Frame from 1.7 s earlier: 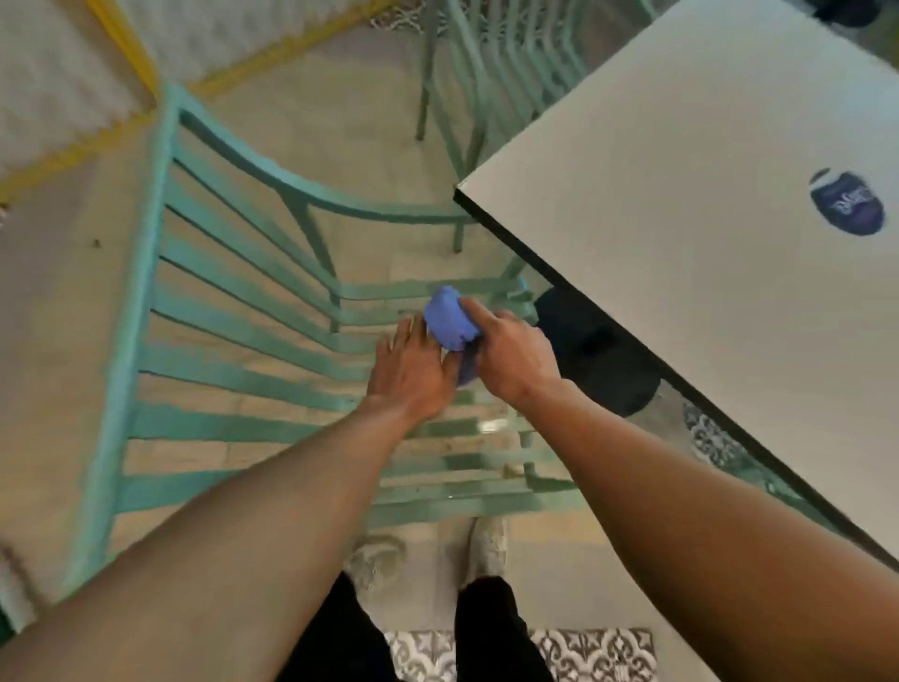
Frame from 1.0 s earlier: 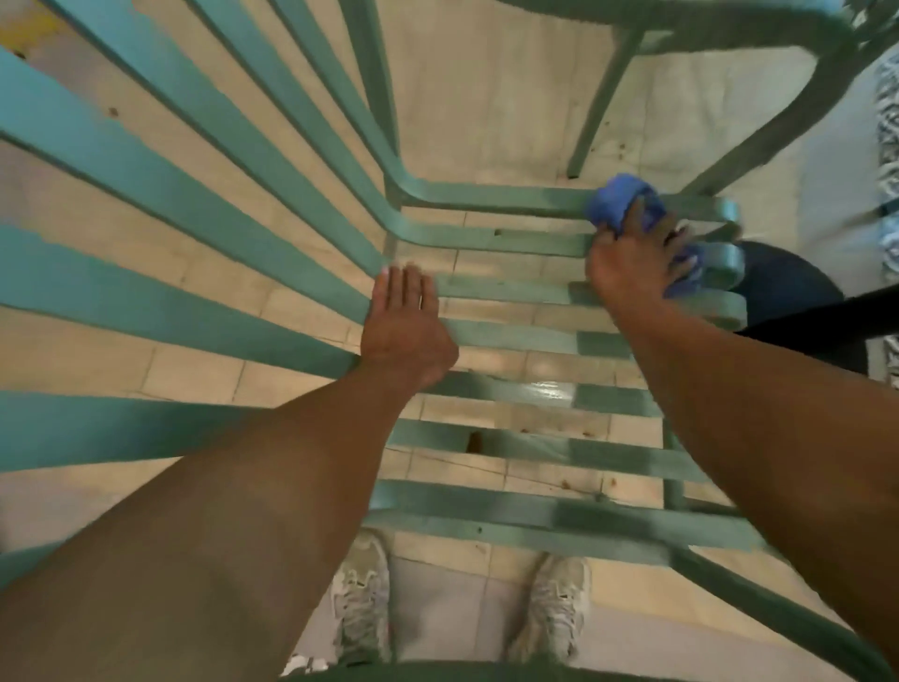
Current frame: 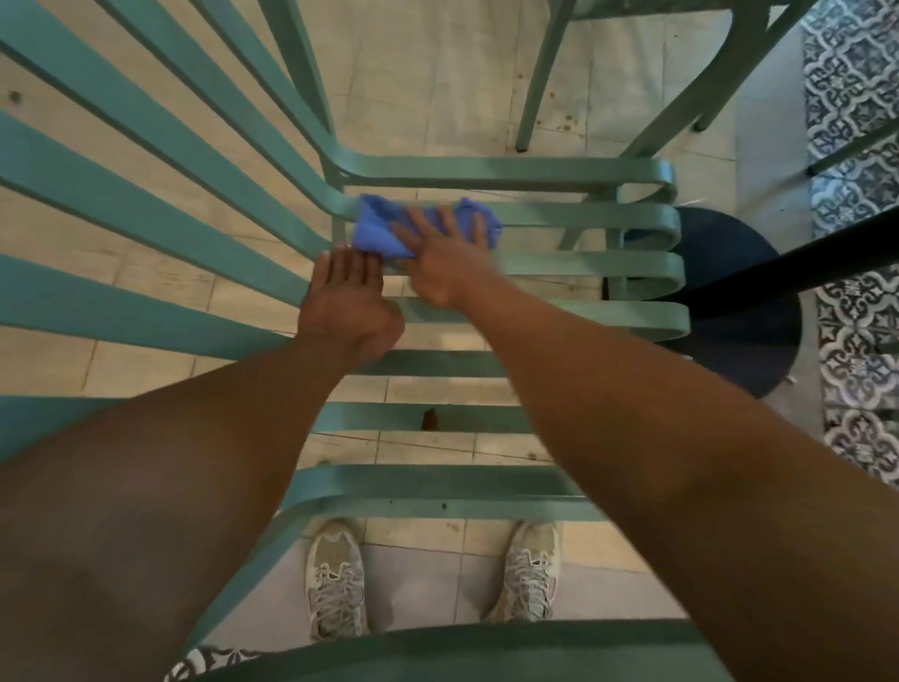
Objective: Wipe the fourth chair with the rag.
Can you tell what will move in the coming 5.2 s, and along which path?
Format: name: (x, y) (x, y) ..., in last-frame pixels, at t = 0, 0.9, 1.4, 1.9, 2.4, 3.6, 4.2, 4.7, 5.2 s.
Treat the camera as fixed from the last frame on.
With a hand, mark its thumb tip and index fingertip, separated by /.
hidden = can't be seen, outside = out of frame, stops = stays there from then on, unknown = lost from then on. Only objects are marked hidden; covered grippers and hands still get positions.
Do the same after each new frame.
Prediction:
blue rag: (419, 228) (663, 344) (478, 382) (410, 366) (506, 427) (593, 468) (588, 396) (419, 289) (595, 355)
left hand: (387, 295)/(370, 247) (437, 319)/(390, 256) (431, 301)/(391, 254) (431, 289)/(389, 253) (431, 301)/(394, 255) (431, 307)/(395, 253) (422, 309)/(401, 257) (402, 320)/(378, 269) (456, 352)/(437, 290)
right hand: (406, 258)/(401, 217) (634, 387)/(650, 334) (468, 424)/(439, 381) (323, 397)/(314, 344) (477, 478)/(453, 417) (605, 504)/(558, 455) (598, 431)/(587, 370) (395, 273)/(401, 235) (583, 351)/(587, 294)

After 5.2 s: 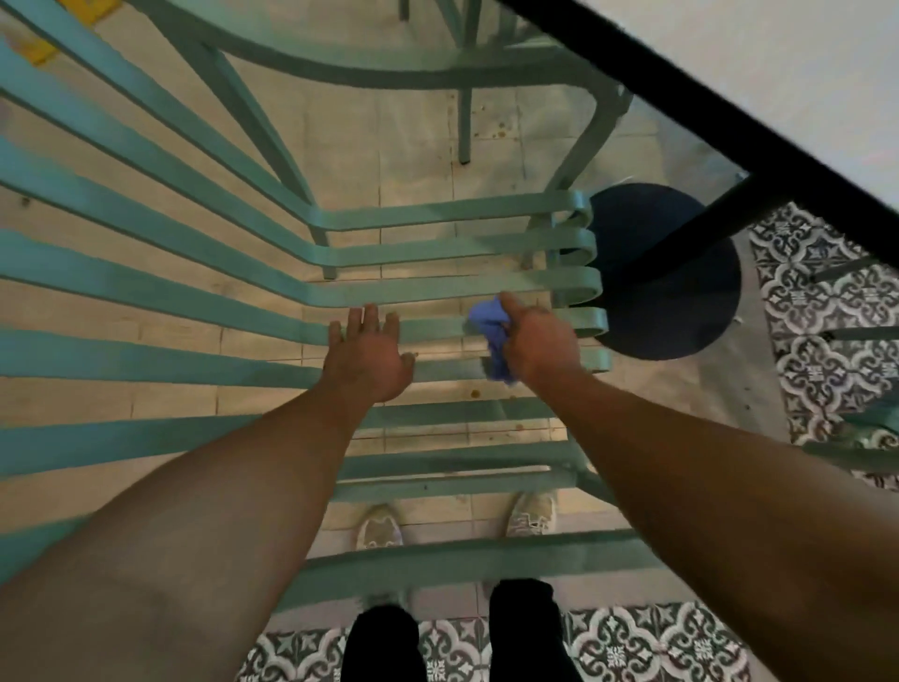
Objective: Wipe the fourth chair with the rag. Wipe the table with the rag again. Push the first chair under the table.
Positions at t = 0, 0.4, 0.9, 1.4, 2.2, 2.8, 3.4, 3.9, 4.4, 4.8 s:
blue rag: (494, 335) (538, 439) outside outside outside outside stops
mint green slatted armchair: (421, 330) (421, 330) (421, 330) (421, 330) (421, 330) (421, 330) (421, 330) (421, 330) (421, 330) (295, 311)
left hand: (411, 350)/(391, 307) (532, 461)/(557, 374) outside unknown
right hand: (505, 332)/(502, 289) (551, 445)/(554, 418) outside unknown

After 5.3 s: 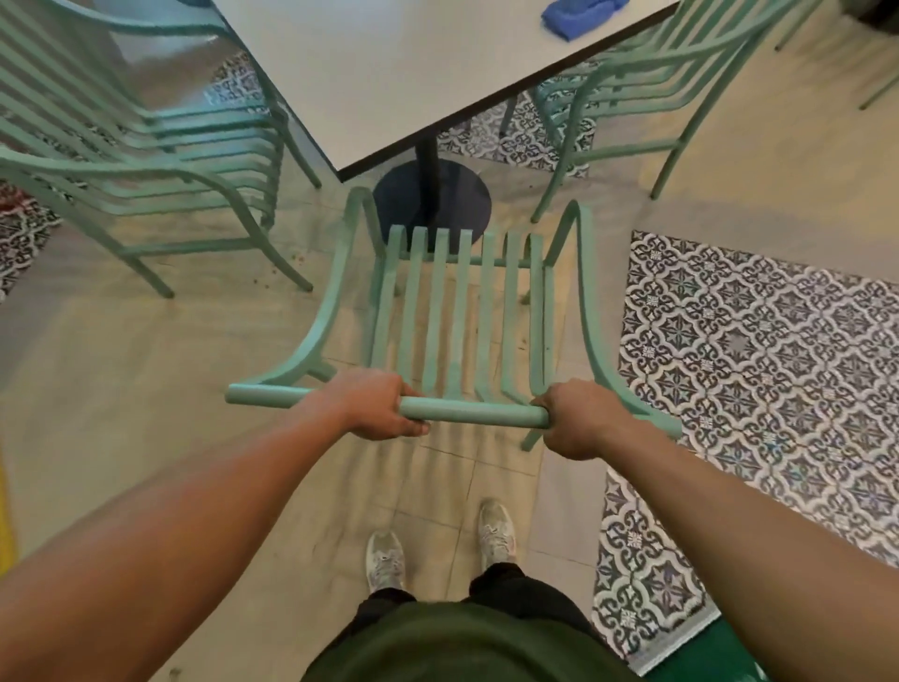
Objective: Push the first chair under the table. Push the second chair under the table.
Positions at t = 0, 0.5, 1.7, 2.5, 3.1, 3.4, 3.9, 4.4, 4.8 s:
mint green slatted armchair: (457, 345) (486, 396) (502, 269) (501, 247) (449, 245) stops
left hand: (431, 426)/(423, 404) (511, 504)/(488, 476) (568, 292)/(519, 300) (572, 259)/(524, 272) (653, 313)/(643, 254) (716, 332)/(690, 302) (865, 256)/(821, 243) outside/(867, 146) outside/(886, 52)
right hand: (550, 428)/(532, 420) (632, 482)/(599, 463) (656, 254)/(640, 256) (651, 217)/(642, 219) (688, 263)/(707, 214) (752, 330)/(760, 324) outside outside outside

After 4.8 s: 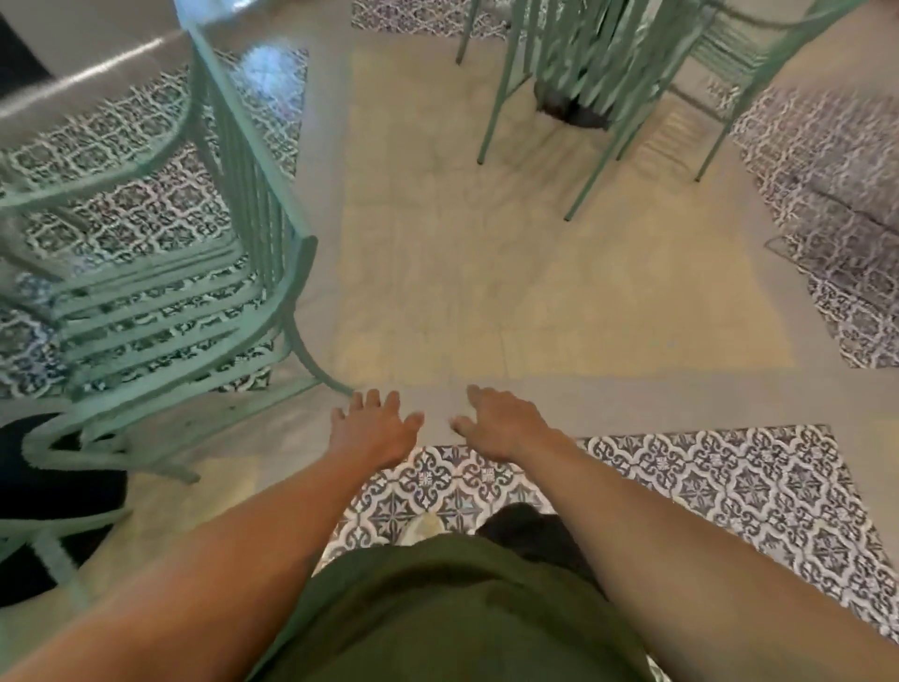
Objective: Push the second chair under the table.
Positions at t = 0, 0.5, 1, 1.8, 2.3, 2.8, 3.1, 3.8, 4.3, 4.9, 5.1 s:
mint green slatted armchair: (204, 302) (204, 302) (204, 302) (227, 304) (275, 268) (249, 282) (197, 308) (135, 342) (119, 352) (143, 489) (143, 489)
left hand: (418, 411)/(392, 395) (382, 177)/(342, 165) (256, 117)/(180, 139) (281, 161)/(273, 182) (327, 112)/(310, 140) (298, 127)/(296, 152) (242, 144)/(244, 170) (178, 173)/(182, 195) (160, 180)/(156, 205) (241, 128)/(210, 153) (222, 101)/(210, 131)
right hand: (450, 416)/(469, 385) (387, 202)/(380, 188) (257, 123)/(193, 94) (247, 104)/(240, 117) (260, 46)/(257, 65) (224, 60)/(223, 80) (174, 85)/(168, 90) (105, 106)/(101, 101) (90, 115)/(74, 130) (195, 94)/(163, 95) (208, 76)/(199, 86)

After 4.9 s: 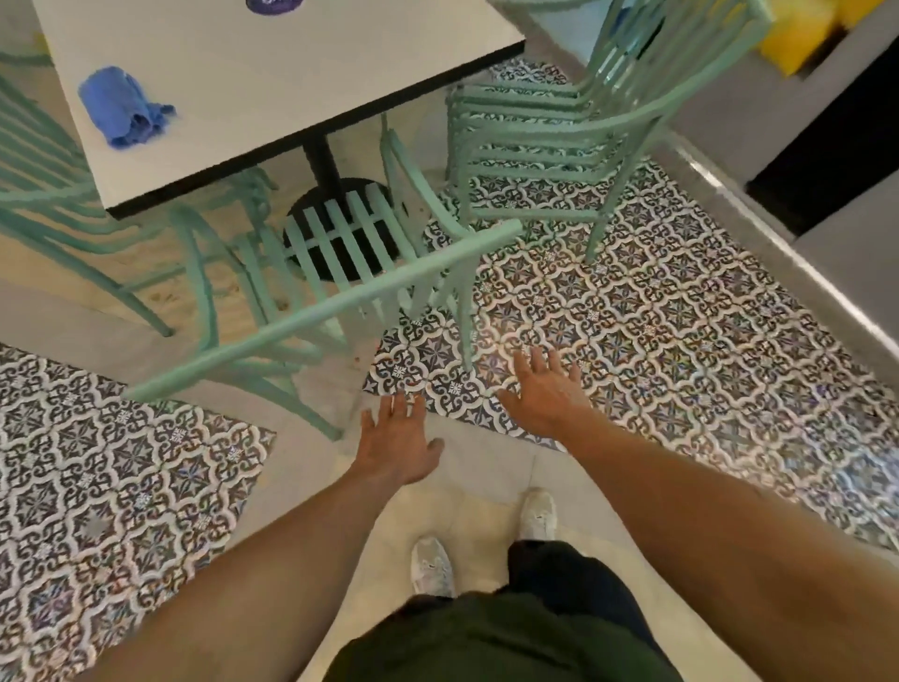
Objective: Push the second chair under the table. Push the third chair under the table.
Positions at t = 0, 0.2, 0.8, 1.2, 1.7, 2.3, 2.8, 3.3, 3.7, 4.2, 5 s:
mint green slatted armchair: (569, 120) (569, 120) (569, 120) (569, 120) (569, 120) (569, 120) (569, 120) (567, 111) (605, 104) (575, 93) (503, 86)
left hand: (441, 435)/(418, 389) (502, 416)/(478, 392) (741, 294)/(703, 280) (809, 179)/(770, 170) (842, 71)/(796, 72) outside outside (725, 4)/(713, 16) outside outside outside
right hand: (498, 385)/(518, 346) (560, 404)/(577, 388) (802, 302)/(810, 295) (859, 180)/(869, 170) (859, 68)/(857, 61) outside outside outside outside outside outside

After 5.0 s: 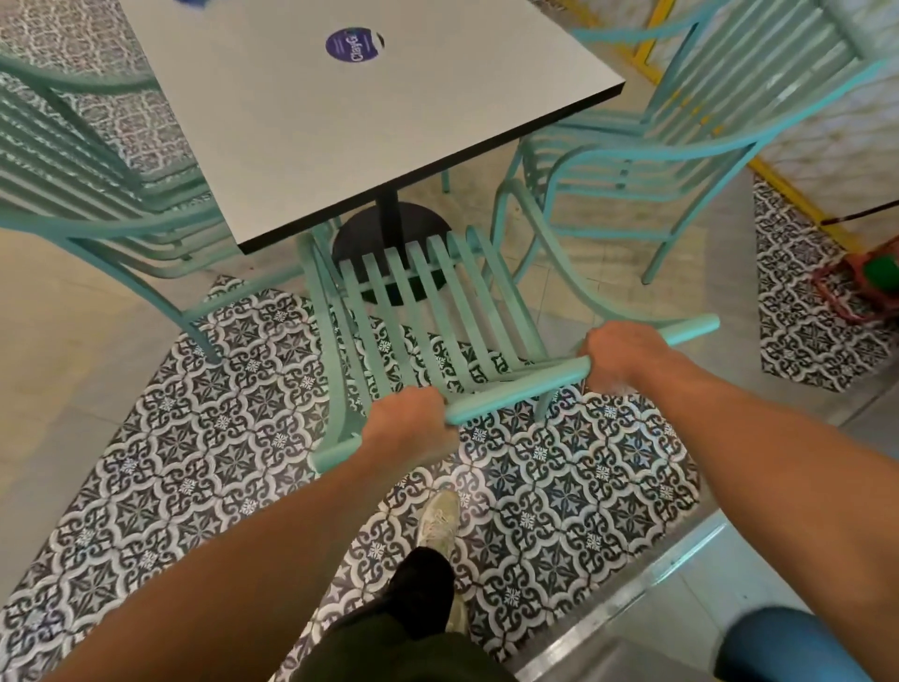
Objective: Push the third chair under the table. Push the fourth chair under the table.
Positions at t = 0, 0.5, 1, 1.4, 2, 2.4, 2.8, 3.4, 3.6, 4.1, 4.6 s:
mint green slatted armchair: (449, 345) (449, 316) (446, 284) (444, 287) (406, 270) stops
left hand: (452, 423)/(440, 410) (460, 366)/(448, 361) (467, 328)/(453, 326) (494, 329)/(462, 321) (690, 376)/(673, 329) (836, 348)/(802, 314) (879, 282)/(842, 262) outside outside outside outside
right hand: (592, 374)/(577, 363) (594, 314)/(577, 307) (593, 277)/(580, 267) (579, 274)/(568, 264) (712, 353)/(739, 336) (864, 363)/(889, 357) outside outside outside outside outside

